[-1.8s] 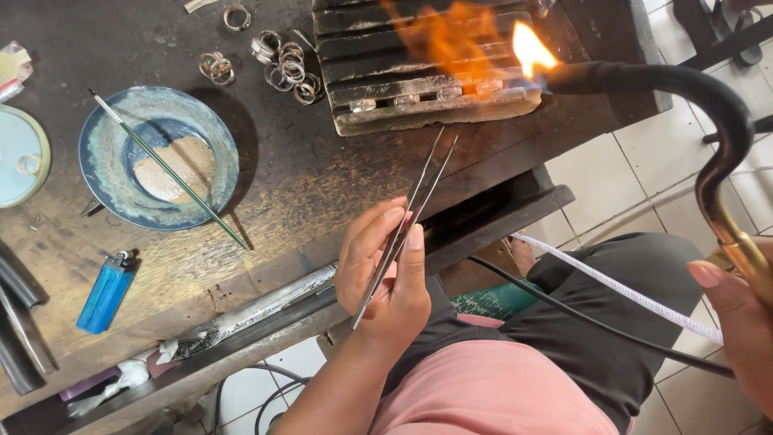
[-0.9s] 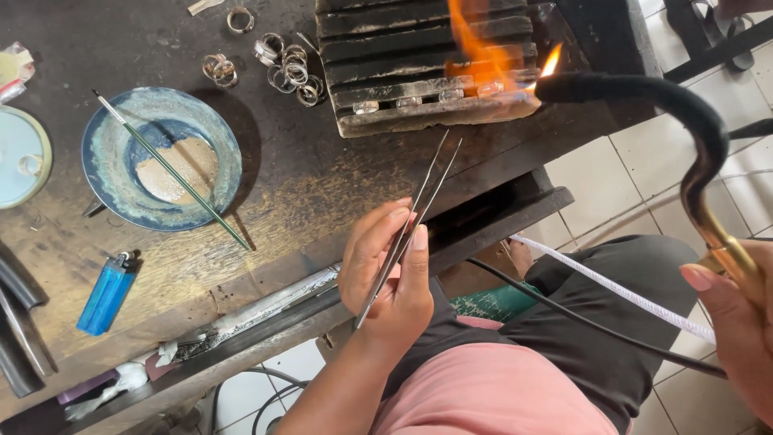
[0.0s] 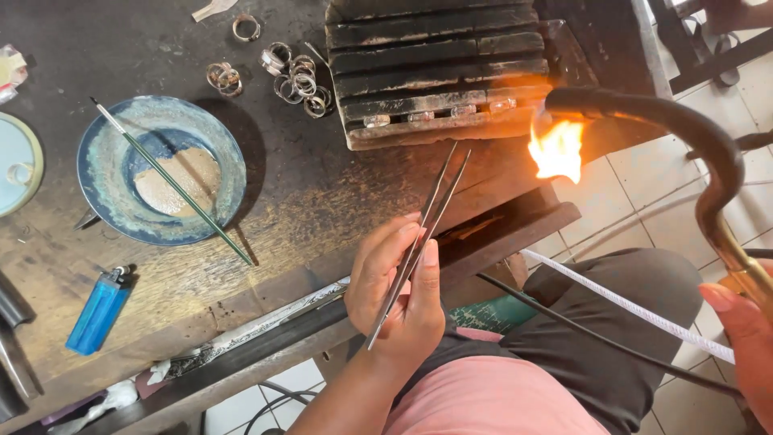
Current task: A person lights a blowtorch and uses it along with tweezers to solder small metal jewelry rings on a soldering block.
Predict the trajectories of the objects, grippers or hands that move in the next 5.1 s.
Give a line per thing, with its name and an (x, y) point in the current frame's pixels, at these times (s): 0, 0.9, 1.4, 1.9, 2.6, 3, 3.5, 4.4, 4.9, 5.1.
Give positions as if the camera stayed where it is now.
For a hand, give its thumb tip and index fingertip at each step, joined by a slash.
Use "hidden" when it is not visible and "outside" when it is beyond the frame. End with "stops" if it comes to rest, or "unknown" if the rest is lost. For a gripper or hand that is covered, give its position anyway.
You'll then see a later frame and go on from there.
blowtorch with curved neck and brass handle: (725, 181) (708, 167) (696, 156) (684, 176) (686, 181) (703, 182) (677, 183) (700, 171) (735, 148) (720, 142)
long metal tweezers: (415, 247) (379, 266) (380, 264) (383, 266) (384, 261) (386, 259) (386, 257) (388, 256) (369, 264) (336, 286)
left hand: (428, 247)/(416, 231) (393, 262)/(380, 248) (393, 264)/(378, 248) (396, 264)/(383, 247) (397, 262)/(384, 245) (399, 261)/(385, 244) (398, 260)/(386, 243) (400, 259)/(389, 244) (380, 270)/(366, 255) (355, 281)/(335, 269)

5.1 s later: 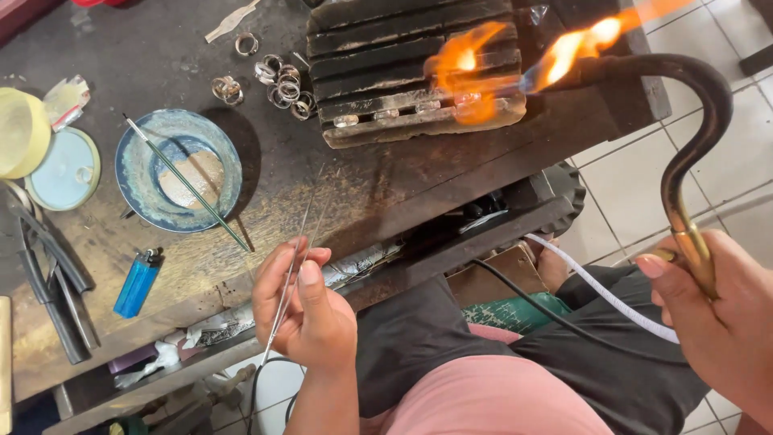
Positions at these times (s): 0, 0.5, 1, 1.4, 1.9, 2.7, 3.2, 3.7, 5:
blowtorch with curved neck and brass handle: (710, 130) (694, 143) (663, 140) (662, 140) (629, 145) (437, 115) (432, 110) (431, 111) (578, 130)
long metal tweezers: (291, 272) (299, 258) (302, 254) (304, 251) (304, 255) (290, 271) stops
right hand: (651, 257)/(656, 274) (642, 254)/(651, 274) (630, 249)/(636, 260) (629, 246)/(633, 269) (617, 255)/(623, 260) (474, 212)/(511, 229) (463, 211)/(505, 232) (461, 213)/(499, 231) (551, 246)/(573, 246)

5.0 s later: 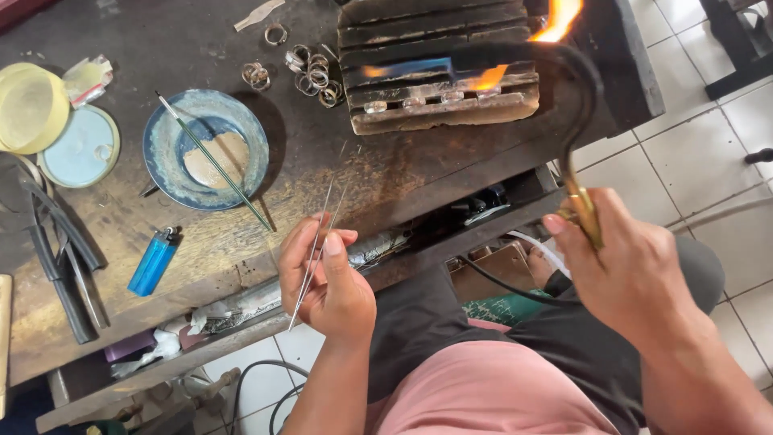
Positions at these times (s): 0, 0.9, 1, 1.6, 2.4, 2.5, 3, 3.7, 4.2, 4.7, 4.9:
blowtorch with curved neck and brass handle: (585, 118) (701, 154) (725, 145) (723, 161) (714, 153) (716, 150) (734, 193) (738, 164) (729, 147) (718, 154) (717, 149)
long metal tweezers: (320, 238) (332, 231) (335, 230) (434, 174) (430, 174) (421, 175) (404, 182) (429, 180) (453, 168) (434, 179) (433, 171)
left hand: (330, 241)/(314, 229) (342, 236)/(326, 222) (347, 234)/(332, 220) (443, 177)/(433, 161) (442, 173)/(429, 157) (435, 175)/(420, 158) (419, 181)/(402, 167) (441, 182)/(428, 163) (463, 168)/(456, 152) (444, 182)/(436, 166) (438, 176)/(428, 160)
right hand: (559, 223)/(578, 224) (637, 242)/(646, 251) (646, 237)/(649, 247) (654, 214)/(646, 251) (631, 232)/(631, 245) (626, 238)/(630, 248) (662, 234)/(667, 236) (648, 225)/(653, 230) (634, 219)/(638, 230) (631, 225)/(633, 230) (626, 231)/(632, 229)

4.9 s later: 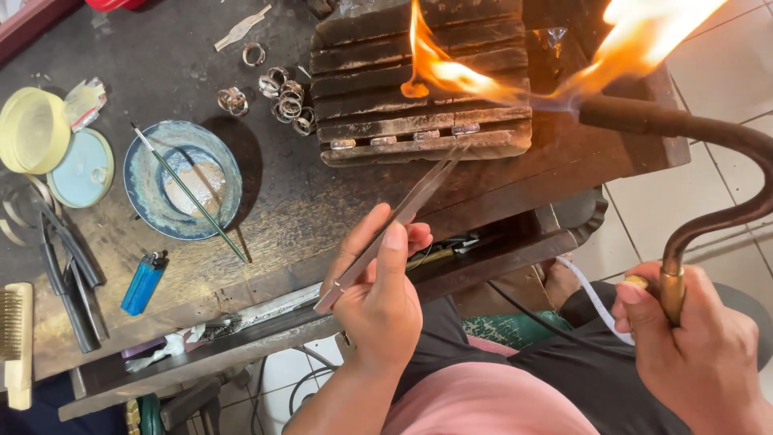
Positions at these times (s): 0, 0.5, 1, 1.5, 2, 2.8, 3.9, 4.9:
blowtorch with curved neck and brass handle: (761, 203) (766, 204) (752, 200) (771, 214) (771, 231) outside outside outside
long metal tweezers: (391, 227) (390, 201) (364, 200) (409, 79) (358, 168) (413, 240) (414, 217) (374, 152)
small silver ring: (465, 129) (465, 129) (468, 153) (471, 137) (486, 153) (475, 138) (471, 117) (483, 127)
left hand: (395, 234)/(388, 212) (389, 203)/(393, 185) (351, 203)/(364, 189) (439, 122)/(451, 136) (429, 171)/(426, 139) (428, 235)/(431, 231) (424, 208)/(430, 207) (403, 156)/(405, 141)
right hand: (634, 288)/(644, 283) (637, 291)/(646, 284) (641, 282)/(646, 285) (667, 282)/(662, 296) (671, 286)/(667, 310) (661, 290)/(666, 299) (654, 295)/(666, 295) (655, 291)/(665, 291)

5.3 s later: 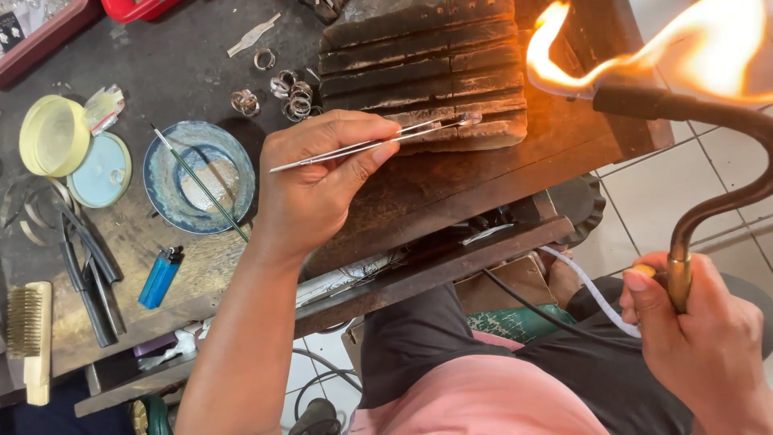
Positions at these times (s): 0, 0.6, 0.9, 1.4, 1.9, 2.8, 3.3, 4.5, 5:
blowtorch with curved neck and brass handle: (762, 188) (753, 186) (753, 191) (733, 206) (743, 206) (745, 208) (748, 202) (659, 163) (630, 175)
long metal tweezers: (368, 145) (378, 156) (378, 164) (390, 226) (405, 220) (383, 243) (385, 242) (363, 257) (384, 228)
left hand: (394, 145)/(396, 134) (404, 157)/(405, 143) (408, 163)/(407, 142) (405, 224)/(388, 207) (423, 216)/(401, 201) (396, 248)/(380, 227) (395, 247)/(384, 228) (372, 259)/(361, 244) (396, 227)/(381, 212)
right hand: (637, 273)/(647, 274) (631, 276)/(643, 283) (632, 280)/(644, 279) (622, 278)/(634, 281) (623, 281)/(633, 287) (638, 286)/(651, 291) (630, 293)/(642, 293) (610, 281)/(630, 279) (601, 289)/(616, 284)

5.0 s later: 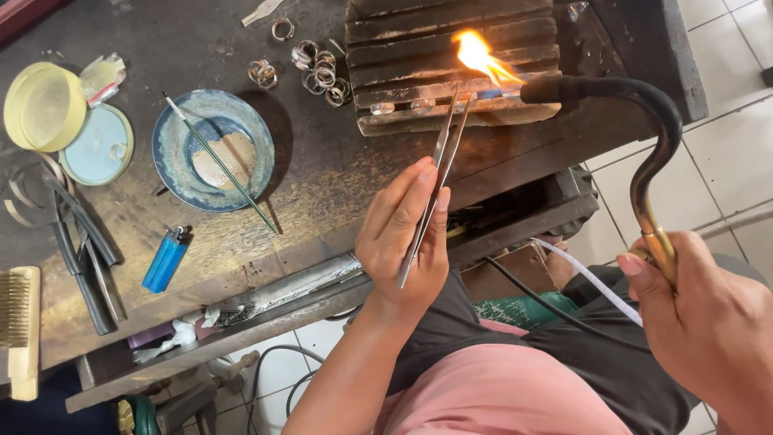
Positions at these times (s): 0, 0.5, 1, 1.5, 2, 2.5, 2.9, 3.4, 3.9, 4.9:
blowtorch with curved neck and brass handle: (664, 147) (663, 149) (672, 144) (644, 153) (689, 144) (673, 157) (726, 148) outside outside (771, 142)
long metal tweezers: (432, 193) (422, 194) (385, 227) (368, 243) (363, 247) (358, 248) (363, 240) (451, 194) (463, 190) (456, 187)
left hand: (442, 193)/(432, 175) (433, 196)/(422, 178) (392, 235)/(379, 221) (373, 250)/(363, 236) (373, 249)/(359, 237) (368, 251)/(353, 237) (378, 242)/(365, 226) (465, 194)/(448, 177) (475, 190)/(463, 170) (470, 190)/(452, 170)
right hand: (635, 261)/(647, 257) (634, 260)/(642, 258) (658, 254)/(674, 253) (653, 256)/(676, 260) (665, 264)/(681, 279) (649, 277)/(669, 292) (661, 273)/(672, 288) (697, 258)/(708, 266) (686, 260)/(690, 275) (677, 264)/(682, 276)

